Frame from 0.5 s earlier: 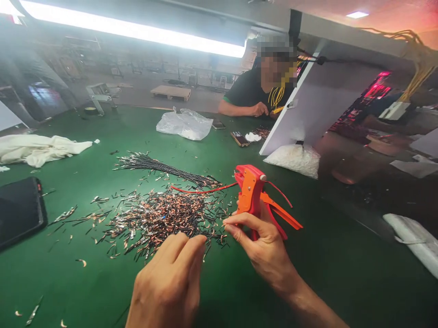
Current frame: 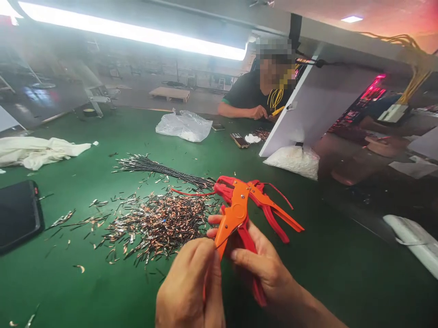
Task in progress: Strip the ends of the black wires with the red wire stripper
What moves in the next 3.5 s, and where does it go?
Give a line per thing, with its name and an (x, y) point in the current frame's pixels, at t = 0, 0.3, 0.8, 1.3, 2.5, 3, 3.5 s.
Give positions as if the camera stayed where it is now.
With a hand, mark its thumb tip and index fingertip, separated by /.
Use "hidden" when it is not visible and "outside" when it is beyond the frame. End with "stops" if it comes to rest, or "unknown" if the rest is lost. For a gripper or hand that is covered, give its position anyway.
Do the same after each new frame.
red and orange wire stripper: (237, 217) (229, 225) (225, 241) (229, 235) (232, 238) (235, 233) (233, 248)
left hand: (207, 256)/(220, 253) (198, 255)/(204, 242) (188, 253)/(195, 256) (197, 260)/(205, 293) (195, 252)/(201, 273) (201, 252)/(209, 275) (175, 254)/(165, 286)
right hand: (228, 251)/(221, 215) (232, 308)/(195, 243) (219, 295)/(206, 263) (227, 285)/(208, 260) (234, 262)/(215, 280) (240, 263)/(215, 276) (245, 284)/(215, 301)

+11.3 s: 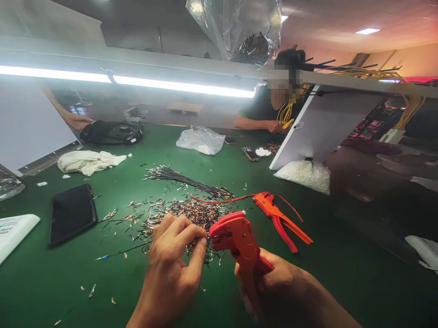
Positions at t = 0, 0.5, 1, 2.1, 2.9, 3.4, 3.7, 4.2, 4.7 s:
red and orange wire stripper: (247, 251) (244, 253) (250, 251) (250, 250) (250, 251) (250, 251) (251, 253) (253, 259) (248, 248)
black wire with blue tip: (136, 248) (140, 246) (152, 252) (210, 247) (206, 246) (210, 248) (210, 251) (208, 258) (207, 240)
left hand: (201, 234)/(206, 246) (200, 241)/(204, 256) (208, 241)/(210, 249) (203, 241)/(203, 258) (202, 240)/(194, 259) (202, 243)/(201, 263) (203, 246)/(200, 267) (204, 255)/(203, 267) (199, 241)/(205, 248)
right hand: (258, 294)/(242, 288) (259, 303)/(244, 286) (254, 281)/(247, 275) (264, 285)/(242, 278) (267, 289)/(247, 287) (269, 296)/(246, 289) (265, 300)/(247, 292) (250, 294)/(248, 294) (254, 275)/(242, 281)

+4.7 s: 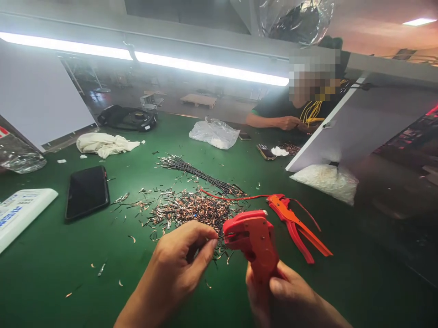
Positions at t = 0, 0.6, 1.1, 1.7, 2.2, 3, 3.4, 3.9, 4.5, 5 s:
red and orange wire stripper: (262, 251) (261, 251) (258, 254) (262, 259) (263, 255) (260, 253) (257, 251) (301, 226) (284, 230) (269, 233)
black wire with blue tip: (220, 238) (215, 234) (217, 240) (216, 245) (219, 244) (217, 252) (217, 248) (173, 279) (169, 279) (179, 288)
left hand: (212, 237)/(217, 245) (205, 234)/(209, 245) (207, 236)/(211, 250) (209, 241)/(211, 260) (211, 241)/(214, 257) (209, 246)/(209, 269) (209, 246)/(205, 272) (236, 255)/(239, 273) (235, 263)/(235, 281) (237, 280)/(249, 300)
right hand: (268, 282)/(252, 285) (269, 287)/(250, 292) (268, 294)/(249, 294) (269, 306)/(253, 292) (257, 287)/(255, 301) (271, 284)/(245, 295) (263, 282)/(242, 289) (268, 248)/(269, 239) (258, 260)/(258, 247) (257, 258)/(254, 252)

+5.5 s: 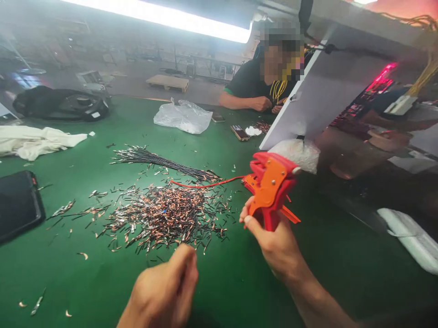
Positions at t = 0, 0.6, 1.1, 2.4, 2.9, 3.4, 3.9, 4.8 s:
red and orange wire stripper: (268, 193) (252, 208) (244, 236) (240, 248) (241, 247) (241, 250) (241, 247) (240, 241)
black wire with blue tip: (139, 305) (132, 304) (194, 232) (193, 241) (190, 236) (191, 235) stops
left hand: (189, 262)/(197, 271) (199, 247)/(214, 245) (175, 229)/(185, 249) (185, 234)/(189, 258) (180, 227)/(184, 250) (181, 230)/(186, 250) (180, 231)/(185, 247) (180, 230)/(184, 245)
right hand: (244, 212)/(244, 210) (232, 244)/(225, 239) (248, 297)/(229, 276) (245, 318)/(229, 294) (245, 316)/(230, 290) (245, 311)/(230, 296) (246, 315)/(227, 290) (245, 304)/(226, 289)

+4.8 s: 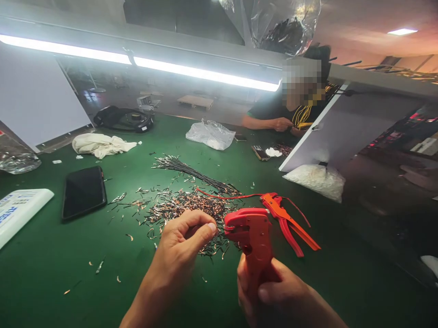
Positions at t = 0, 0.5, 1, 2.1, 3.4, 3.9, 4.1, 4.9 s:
red and orange wire stripper: (259, 246) (258, 247) (256, 248) (257, 256) (254, 248) (256, 252) (257, 252) (257, 256)
black wire with blue tip: (220, 227) (221, 223) (160, 246) (160, 243) (221, 231) (224, 237) (223, 240) (221, 245)
left hand: (215, 223)/(215, 237) (216, 221)/(217, 234) (216, 224)/(217, 235) (221, 233)/(216, 249) (216, 228)/(217, 242) (220, 232)/(212, 257) (223, 234)/(210, 261) (226, 238)/(208, 265)
right hand: (261, 297)/(244, 284) (262, 301)/(245, 286) (261, 303)/(243, 284) (257, 313)/(248, 290) (261, 293)/(250, 296) (255, 308)/(244, 292) (256, 306)/(244, 301) (251, 311)/(246, 296)

